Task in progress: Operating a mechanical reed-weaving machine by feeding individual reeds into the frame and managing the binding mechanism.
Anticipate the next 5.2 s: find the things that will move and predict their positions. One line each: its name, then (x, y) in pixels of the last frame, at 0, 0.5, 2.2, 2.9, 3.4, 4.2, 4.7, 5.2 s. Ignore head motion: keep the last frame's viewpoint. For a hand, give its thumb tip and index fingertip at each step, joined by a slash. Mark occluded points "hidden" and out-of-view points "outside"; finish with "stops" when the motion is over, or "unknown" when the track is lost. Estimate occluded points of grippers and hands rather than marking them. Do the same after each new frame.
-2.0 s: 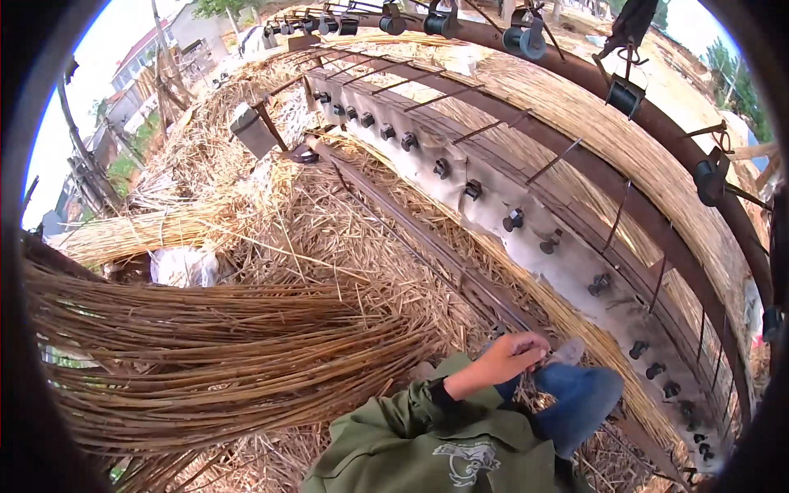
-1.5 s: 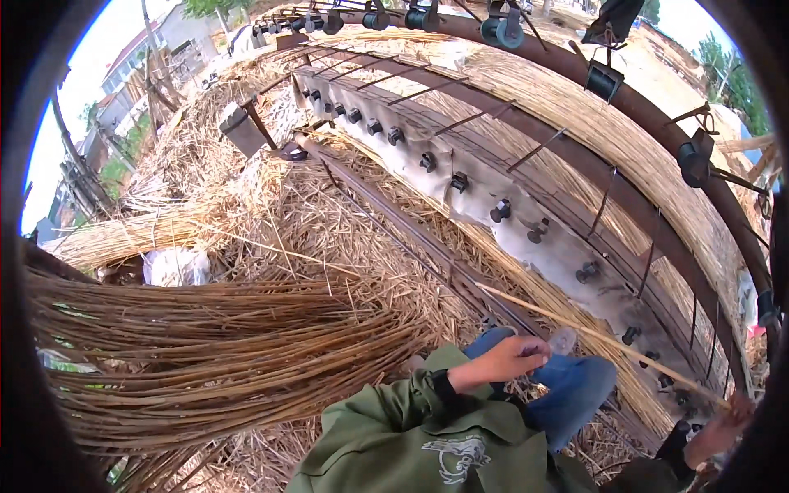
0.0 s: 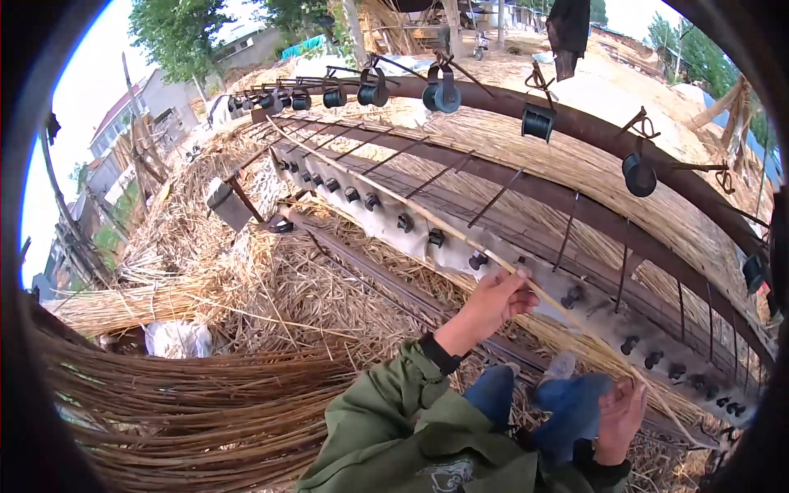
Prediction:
long pale reed: (481, 249) (508, 267) (634, 262) (602, 235) hidden hidden hidden hidden
left hand: (512, 264)/(521, 270) (488, 243)/(498, 254) (521, 185)/(523, 198) (554, 204)/(550, 204) (535, 172)/(537, 175) (555, 299)/(552, 293) (575, 296)/(574, 289) (568, 299)/(562, 299)
right hand: (648, 386)/(642, 373) (677, 408)/(670, 400) (643, 442)/(636, 443) (631, 445)/(625, 445) (632, 441)/(630, 439) (633, 427)/(626, 428) (632, 424)/(625, 426) (632, 418)/(626, 420)

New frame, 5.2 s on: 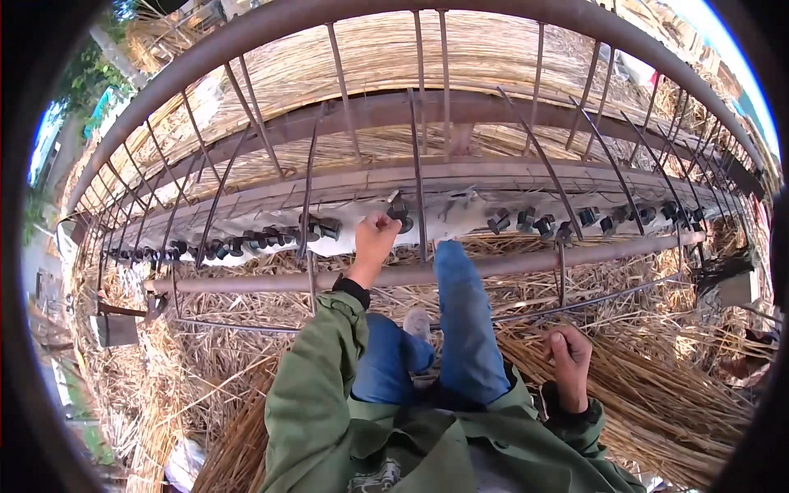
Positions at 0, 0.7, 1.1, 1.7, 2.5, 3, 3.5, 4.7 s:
dark twine spool with metal hanger: (398, 219) (388, 214) (390, 240) (378, 252) (382, 220) hidden hidden hidden
left hand: (397, 223)/(390, 226) (403, 217)/(382, 217) (376, 224)/(377, 220) (372, 244)/(369, 240) (379, 229)/(373, 225) (421, 208)/(420, 205) (386, 221)/(383, 214) (275, 485)/(283, 480)
right hand: (555, 334)/(548, 338) (558, 335)/(551, 338) (556, 335)/(549, 339) (550, 337)/(543, 341) (556, 333)/(549, 335) (562, 336)/(555, 340) (555, 351)/(548, 352) (483, 272)/(481, 267)

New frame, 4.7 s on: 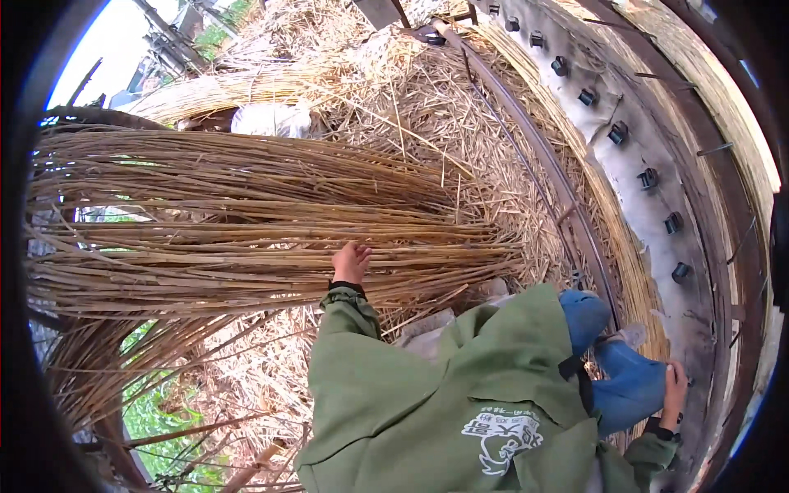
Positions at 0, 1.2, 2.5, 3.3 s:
long pale reed: hidden (578, 271) (635, 257) hidden
left hand: (352, 240)/(358, 244) (450, 215)/(470, 209) (650, 278)/(649, 292) (688, 198)/(682, 158)
right hand: (670, 369)/(669, 365) (631, 348)/(654, 324) (639, 416)/(645, 416) unknown

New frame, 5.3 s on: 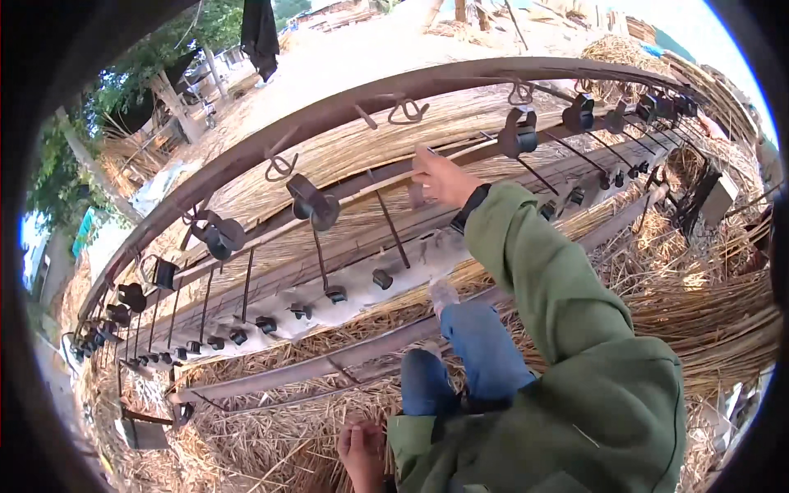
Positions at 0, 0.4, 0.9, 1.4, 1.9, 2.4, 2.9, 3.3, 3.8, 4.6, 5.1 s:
long thin reed: hidden hidden hidden hidden hidden hidden hidden hidden (298, 234) (459, 270) (369, 352)
long thick yellowish reed: hidden hidden hidden hidden hidden hidden hidden hidden outside (320, 492) outside
left hand: (357, 426)/(360, 421) (363, 427)/(368, 422) (375, 417)/(381, 412) (412, 385)/(407, 375) (356, 438)/(350, 433) outside outside outside (314, 400)/(311, 396) (328, 428)/(333, 414) (362, 358)/(359, 341)
right hand: (415, 148)/(413, 161) (426, 155)/(419, 170) (447, 330)/(443, 322) (471, 326)/(467, 317) (467, 298)/(465, 300) (464, 273)/(467, 281) (461, 277)/(464, 284) (462, 283)/(465, 289) (449, 323)/(436, 292) (533, 169)/(520, 177) (466, 278)/(450, 286)

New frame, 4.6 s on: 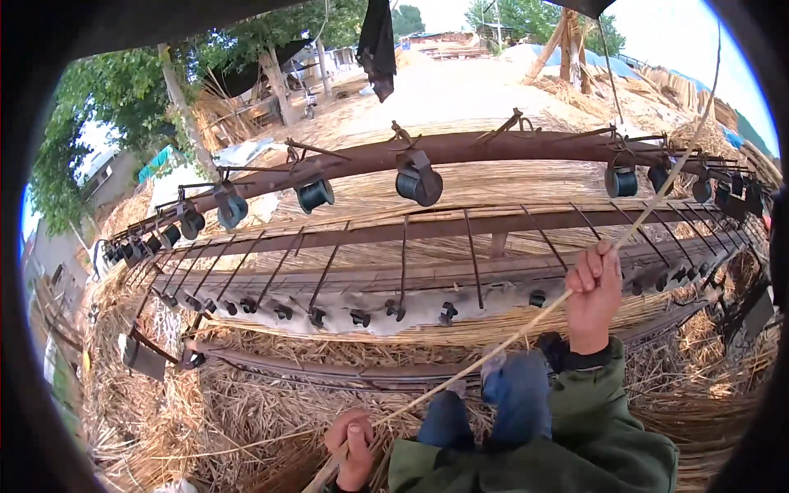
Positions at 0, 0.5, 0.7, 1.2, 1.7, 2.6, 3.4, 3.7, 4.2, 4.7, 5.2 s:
long thin reed: (540, 318) (447, 360) (401, 345) (351, 322) (334, 296) (344, 234) (350, 237) (354, 250) (418, 220) stops
long thick yellowish reed: (323, 476) outside (246, 468) (213, 432) (182, 416) (229, 478) outside outside (289, 413) (414, 402) (365, 204)
left hand: (360, 422)/(369, 412) (418, 372)/(419, 357) (331, 348)/(343, 344) (323, 309)/(332, 306) (289, 303)/(288, 290) (317, 366)/(328, 355) (333, 371)/(348, 364) (316, 384)/(331, 375) (306, 381)/(317, 378) (433, 375)/(440, 370) (492, 396)/(498, 385)
right hand: (615, 250)/(604, 255) (535, 329)/(520, 332) (612, 303)/(602, 302) (487, 352)/(468, 353) (565, 337)/(554, 328) (569, 244)/(557, 232) (479, 232)/(471, 224) (481, 237)/(472, 235) (449, 232)/(445, 236) (358, 448)/(359, 439) (502, 364)/(482, 365)

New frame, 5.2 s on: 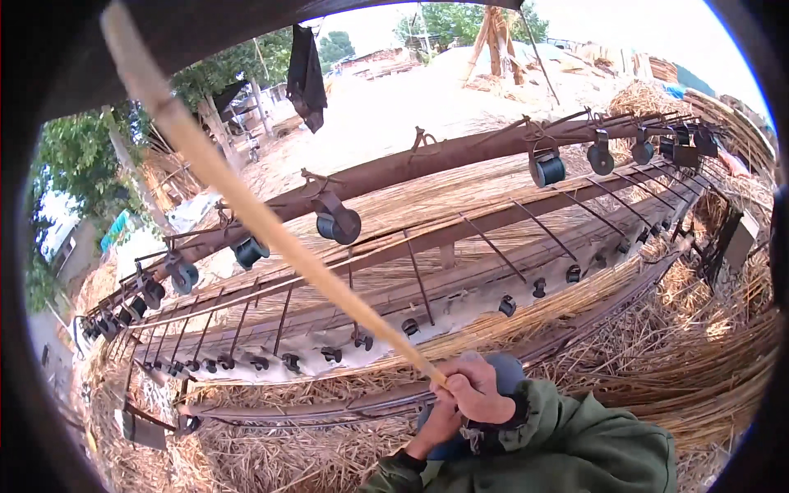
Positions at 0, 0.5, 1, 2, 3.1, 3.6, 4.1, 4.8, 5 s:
long thick yellowish reed: (296, 253) (574, 359) (429, 432) (430, 438) (417, 446) (365, 436) (375, 414) (313, 398) (281, 371)
left hand: (469, 405)/(471, 394) (501, 420)/(501, 410) (487, 420)/(484, 415) (414, 450)/(412, 447) (415, 455)/(407, 451) (353, 446)/(343, 440) (357, 412)/(361, 414) (200, 374)/(208, 380) (242, 356)/(249, 357)
right hand: (451, 379)/(436, 383) (642, 314)/(624, 319) (654, 288)/(649, 295) (562, 281)/(555, 306) unknown

